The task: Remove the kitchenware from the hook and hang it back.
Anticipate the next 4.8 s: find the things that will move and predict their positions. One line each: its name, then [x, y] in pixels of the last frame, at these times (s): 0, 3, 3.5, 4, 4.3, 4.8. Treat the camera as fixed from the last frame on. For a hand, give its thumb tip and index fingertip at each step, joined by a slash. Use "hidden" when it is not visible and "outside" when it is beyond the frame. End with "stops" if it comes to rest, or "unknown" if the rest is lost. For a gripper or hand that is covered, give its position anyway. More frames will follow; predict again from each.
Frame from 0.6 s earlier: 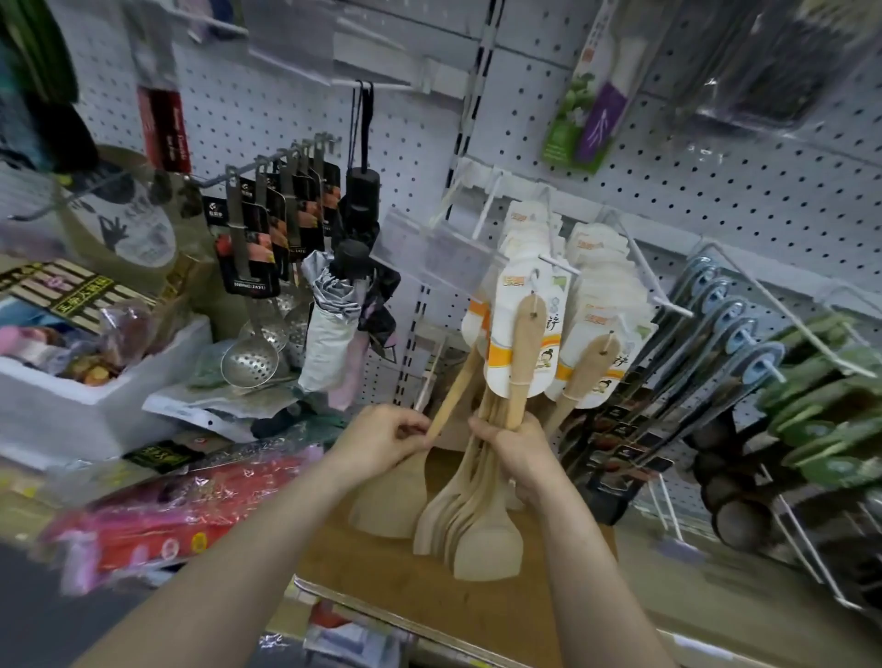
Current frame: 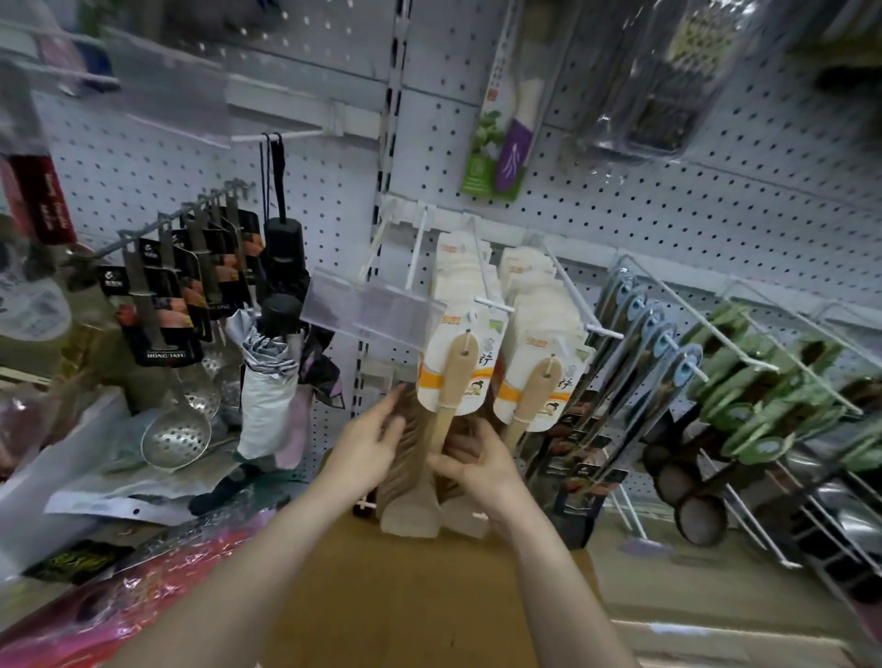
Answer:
left hand: [402, 416]/[405, 382] [429, 283]/[428, 276] unknown
right hand: [424, 461]/[449, 417] [490, 275]/[484, 266] [497, 294]/[481, 289] [509, 270]/[496, 259] [573, 253]/[560, 238] [597, 391]/[590, 368]

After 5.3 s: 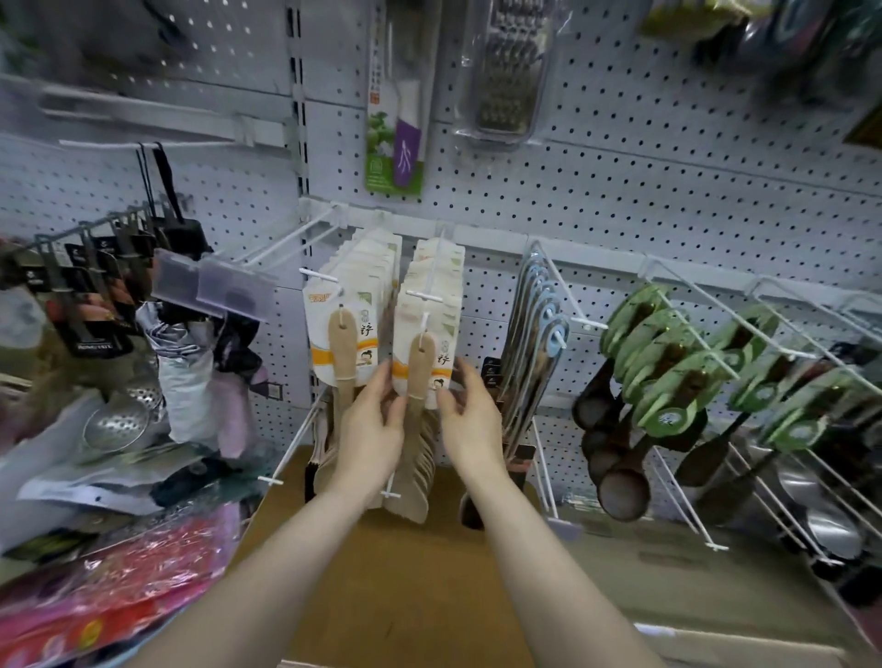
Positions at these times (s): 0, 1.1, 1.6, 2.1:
left hand: [398, 396]/[391, 353] [399, 404]/[384, 359] [393, 469]/[410, 450] [488, 441]/[492, 407]
right hand: [441, 388]/[455, 352] [457, 424]/[452, 387] [480, 475]/[473, 444] [580, 454]/[577, 416]

